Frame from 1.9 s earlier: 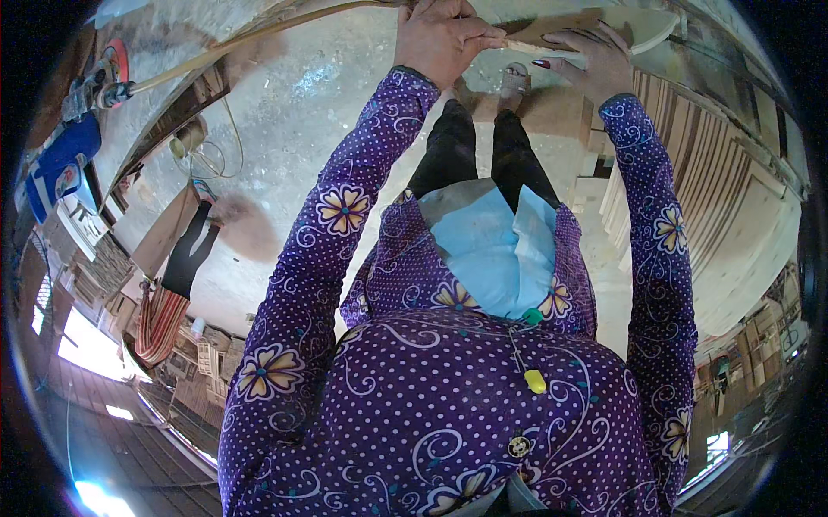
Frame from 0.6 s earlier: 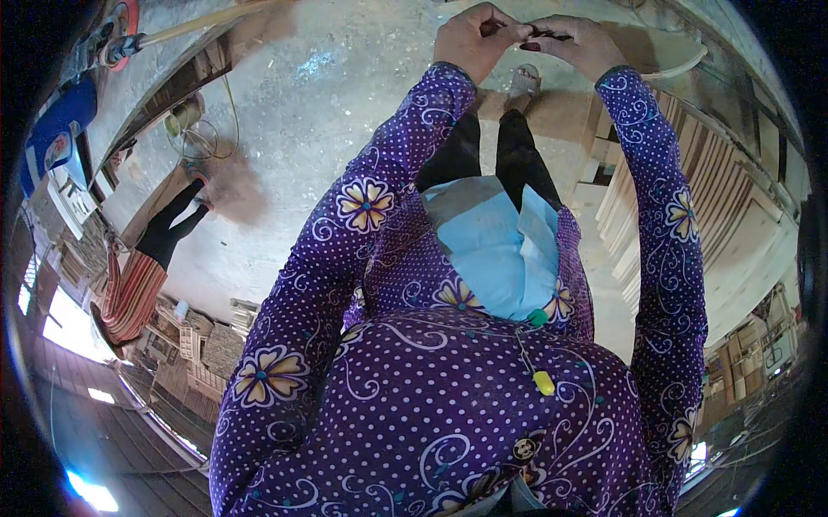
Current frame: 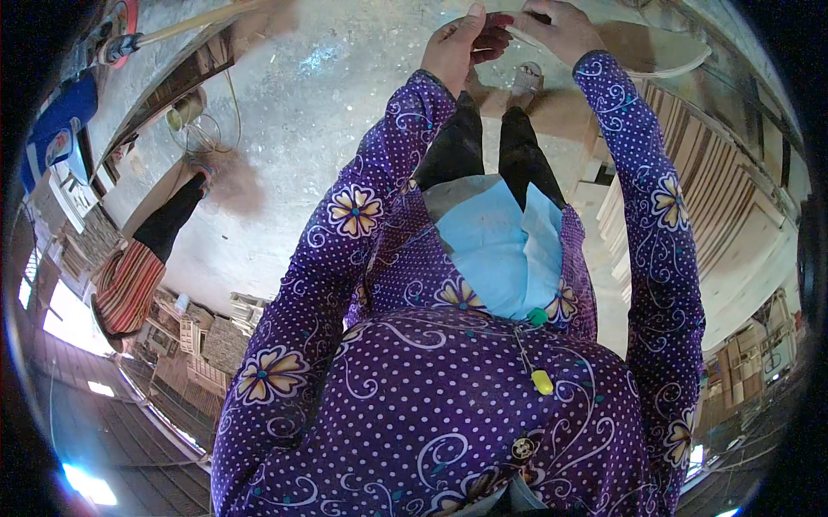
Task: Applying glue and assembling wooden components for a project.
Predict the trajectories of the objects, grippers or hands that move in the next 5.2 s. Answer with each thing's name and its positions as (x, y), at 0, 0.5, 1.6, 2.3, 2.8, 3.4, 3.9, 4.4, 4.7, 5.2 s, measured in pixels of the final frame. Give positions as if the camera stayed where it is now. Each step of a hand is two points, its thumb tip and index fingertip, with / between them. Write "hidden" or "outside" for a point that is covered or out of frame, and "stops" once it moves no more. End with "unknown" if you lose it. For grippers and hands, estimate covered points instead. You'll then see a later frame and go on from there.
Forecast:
curved wooden panel: (618, 49) (577, 41) (555, 44) (551, 50) (546, 44) (563, 43) (577, 44) (568, 46) (572, 46) (578, 46)
left hand: (480, 3)/(508, 27) (511, 25)/(491, 16) (522, 100)/(534, 47) unknown
right hand: (509, 21)/(528, 21) (655, 41)/(672, 27) (643, 12)/(680, 23) (634, 43)/(659, 47) (636, 22)/(669, 39) (646, 28)/(678, 38) (666, 45)/(683, 31) (664, 45)/(692, 39) stops

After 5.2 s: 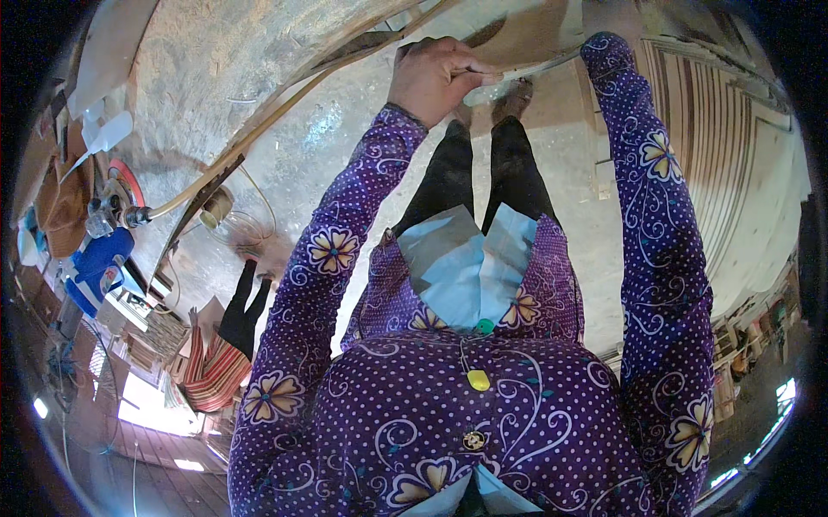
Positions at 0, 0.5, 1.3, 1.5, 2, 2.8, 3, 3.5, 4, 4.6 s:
left hand: (485, 79)/(484, 73) (496, 78)/(496, 71) (470, 99)/(499, 78) (461, 97)/(492, 79) (433, 108)/(455, 83) (444, 118)/(459, 81) (431, 120)/(438, 77) (438, 119)/(443, 77) (437, 120)/(438, 75) (482, 94)/(499, 56)

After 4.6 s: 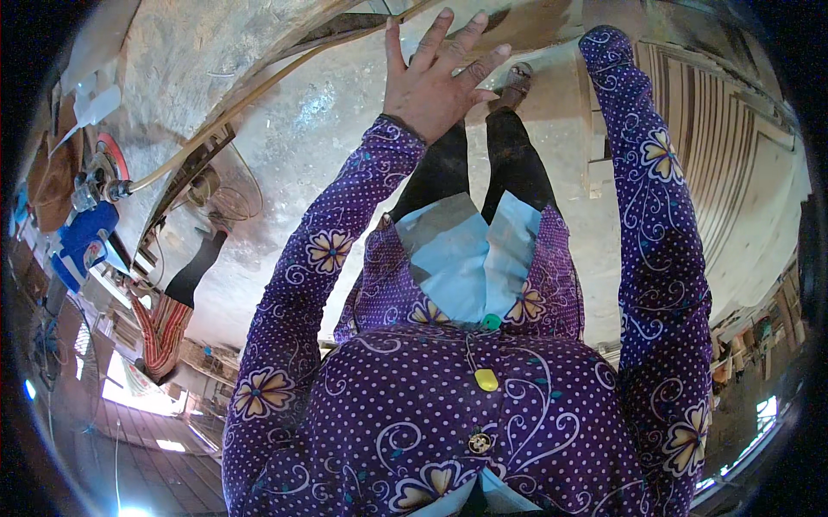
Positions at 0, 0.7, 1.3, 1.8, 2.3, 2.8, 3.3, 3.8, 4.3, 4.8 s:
curved wooden panel: (524, 28) (519, 29) (511, 23) (531, 25) (522, 28) (515, 34) (522, 34) (520, 25) (512, 23) (510, 19)
left hand: (485, 81)/(507, 44) (479, 111)/(497, 63) (487, 97)/(504, 41) (504, 100)/(527, 47) (475, 111)/(484, 66) (508, 114)/(512, 61) (451, 159)/(461, 123) (396, 135)/(394, 98) (143, 55)/(135, 37) unknown
right hand: outside outside outside outside outside outside outside (527, 50)/(513, 33) (519, 48)/(517, 33) (509, 49)/(502, 33)

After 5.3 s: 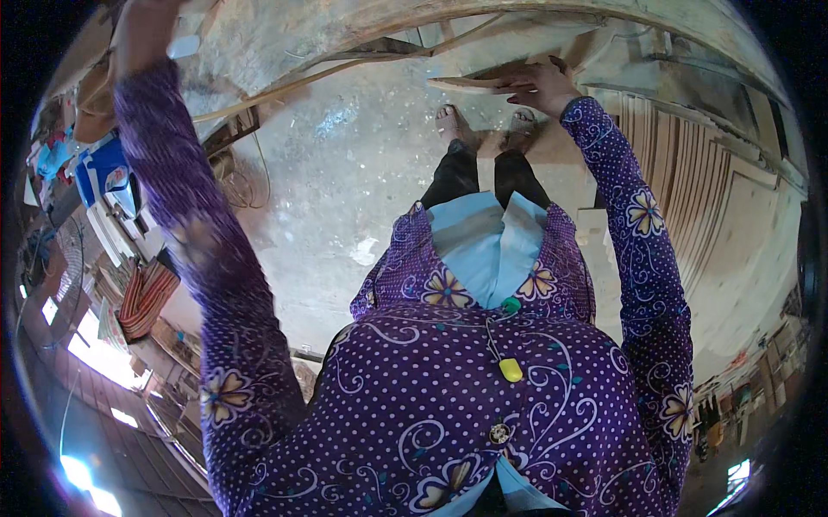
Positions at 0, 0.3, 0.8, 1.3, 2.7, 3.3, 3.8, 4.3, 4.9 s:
curved wooden panel: (517, 78) (514, 80) (514, 79) (516, 78) (520, 76) (524, 84) (517, 76) (546, 73) (544, 81)
left hand: outside (464, 93)/(459, 85) (486, 91)/(483, 88) (496, 120)/(489, 84) (503, 132)/(499, 87) (481, 131)/(475, 88) (330, 123)/(311, 110) (183, 56)/(164, 55) (256, 39)/(252, 29)
right hand: (518, 104)/(510, 86) (506, 104)/(500, 82) (504, 98)/(490, 76) (505, 92)/(488, 78) (520, 91)/(495, 79) (527, 92)/(503, 78) (525, 84)/(524, 75) (544, 84)/(542, 80) (535, 79)/(538, 70)

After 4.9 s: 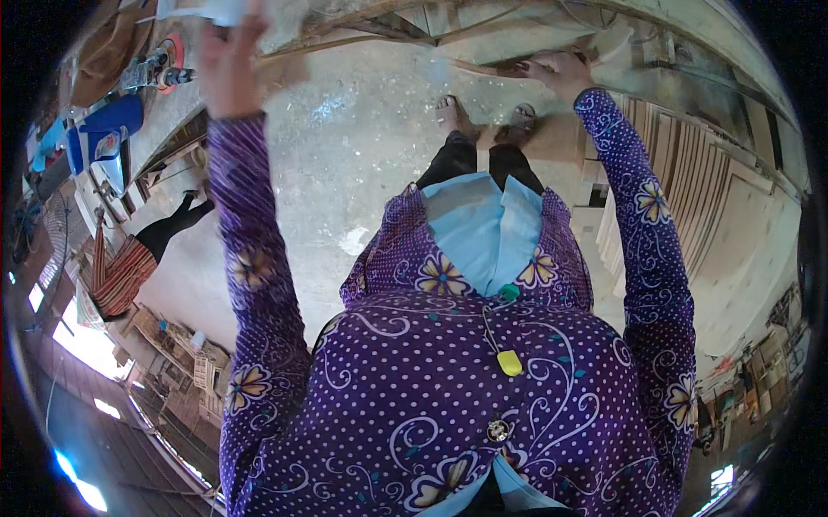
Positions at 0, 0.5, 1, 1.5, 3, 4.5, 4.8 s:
curved wooden panel: (537, 66) (515, 53) stops
small white plastic glue bottle with nozzle: (222, 10) (454, 114) (443, 80) (418, 80) (391, 85) (374, 77) (379, 77)
left hand: (257, 6)/outside (465, 127)/(447, 108) (459, 77)/(432, 77) (440, 77)/(407, 76) (416, 80)/(384, 82) (395, 71)/(361, 74) (400, 71)/(367, 75)
right hand: (530, 69)/(534, 61) (592, 117)/(590, 107) (573, 192)/(576, 186) (562, 175)/(562, 168) stops

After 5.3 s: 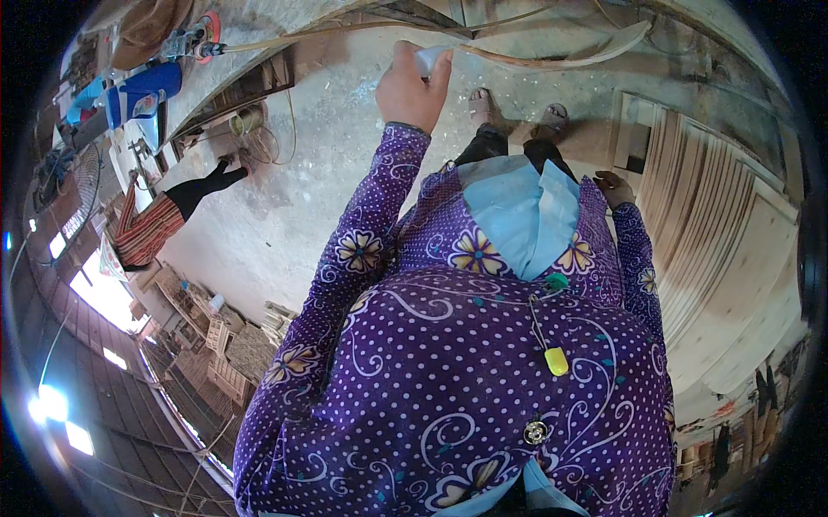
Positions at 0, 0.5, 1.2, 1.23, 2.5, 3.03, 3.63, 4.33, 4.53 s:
small white plastic glue bottle with nozzle: (431, 58) (453, 65) (491, 66) (488, 64) outside outside outside stops
left hand: (454, 57)/(420, 57) (475, 64)/(441, 61) (511, 69)/(477, 57) (509, 69)/(475, 58) outside outside outside outside outside
right hand: (594, 179)/(595, 175) (595, 178)/(596, 173) (597, 181)/(599, 176) (597, 180)/(600, 176) (598, 162)/(600, 157) (593, 179)/(590, 168) (556, 151)/(565, 148) (563, 199)/(572, 189) (587, 184)/(594, 179)

